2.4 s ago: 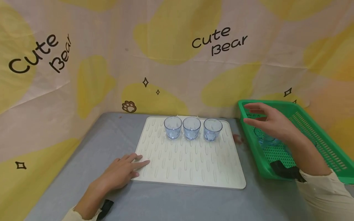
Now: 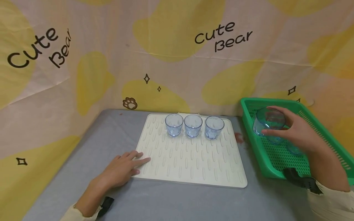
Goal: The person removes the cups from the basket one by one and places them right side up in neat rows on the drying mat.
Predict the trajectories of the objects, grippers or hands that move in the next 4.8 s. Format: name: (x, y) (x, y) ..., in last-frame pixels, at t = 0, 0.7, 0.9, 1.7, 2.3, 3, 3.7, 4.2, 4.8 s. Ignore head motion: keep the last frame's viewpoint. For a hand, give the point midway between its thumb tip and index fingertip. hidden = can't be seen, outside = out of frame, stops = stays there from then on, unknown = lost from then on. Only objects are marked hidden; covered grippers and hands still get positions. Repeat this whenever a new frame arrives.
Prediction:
clear blue glass cup: (268, 122) (257, 129) (254, 130) (234, 135) (215, 145) (202, 146) (186, 145) (178, 146) (177, 146)
right hand: (264, 120) (254, 127) (251, 127) (229, 133) (210, 144) (197, 147) (181, 146) (173, 144) (172, 145)

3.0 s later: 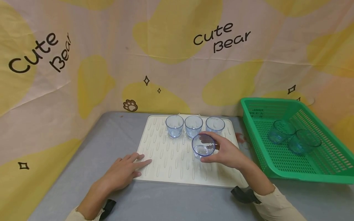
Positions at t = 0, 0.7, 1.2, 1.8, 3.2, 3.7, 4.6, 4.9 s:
clear blue glass cup: (203, 146) (186, 146) (178, 146) stops
right hand: (197, 148) (181, 146) (173, 145) (173, 145) (231, 158) (262, 140) (304, 133) (304, 136)

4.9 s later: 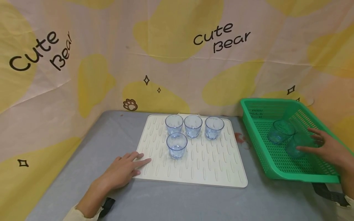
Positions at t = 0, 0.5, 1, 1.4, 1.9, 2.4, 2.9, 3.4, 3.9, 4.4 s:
clear blue glass cup: (300, 145) (297, 148) (299, 148) (299, 146) (299, 143) (297, 144) (298, 146) (298, 143) (295, 141) (289, 140)
right hand: (303, 137) (297, 144) (298, 144) (299, 142) (294, 139) (291, 141) (291, 142) (291, 139) (291, 137) (285, 137)

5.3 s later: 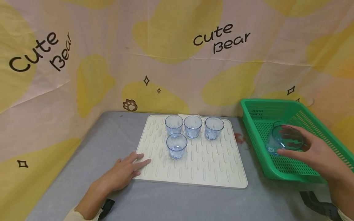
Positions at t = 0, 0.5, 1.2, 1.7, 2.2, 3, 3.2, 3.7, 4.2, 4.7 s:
clear blue glass cup: (284, 140) (282, 141) (265, 146) (241, 149) (223, 148) (209, 146) (206, 146) (200, 147) stops
right hand: (279, 138) (276, 140) (260, 145) (234, 147) (218, 147) (204, 147) (200, 146) (195, 146) stops

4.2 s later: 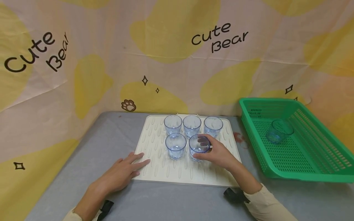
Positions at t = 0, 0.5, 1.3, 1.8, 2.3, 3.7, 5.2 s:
clear blue glass cup: (279, 131) (279, 131) (279, 131) (279, 131) (279, 131) (283, 133) (287, 123)
right hand: (194, 147) (194, 147) (207, 133) (249, 113) (275, 113) (276, 129) (275, 118)

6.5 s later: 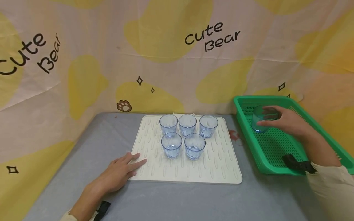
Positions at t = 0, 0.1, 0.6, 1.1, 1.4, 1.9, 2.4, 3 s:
clear blue glass cup: (265, 119) (263, 119) (257, 124) (243, 130) (237, 131) (226, 137) (219, 143) (218, 146)
right hand: (259, 116) (257, 116) (251, 122) (237, 129) (231, 130) (220, 136) (212, 142) (212, 145)

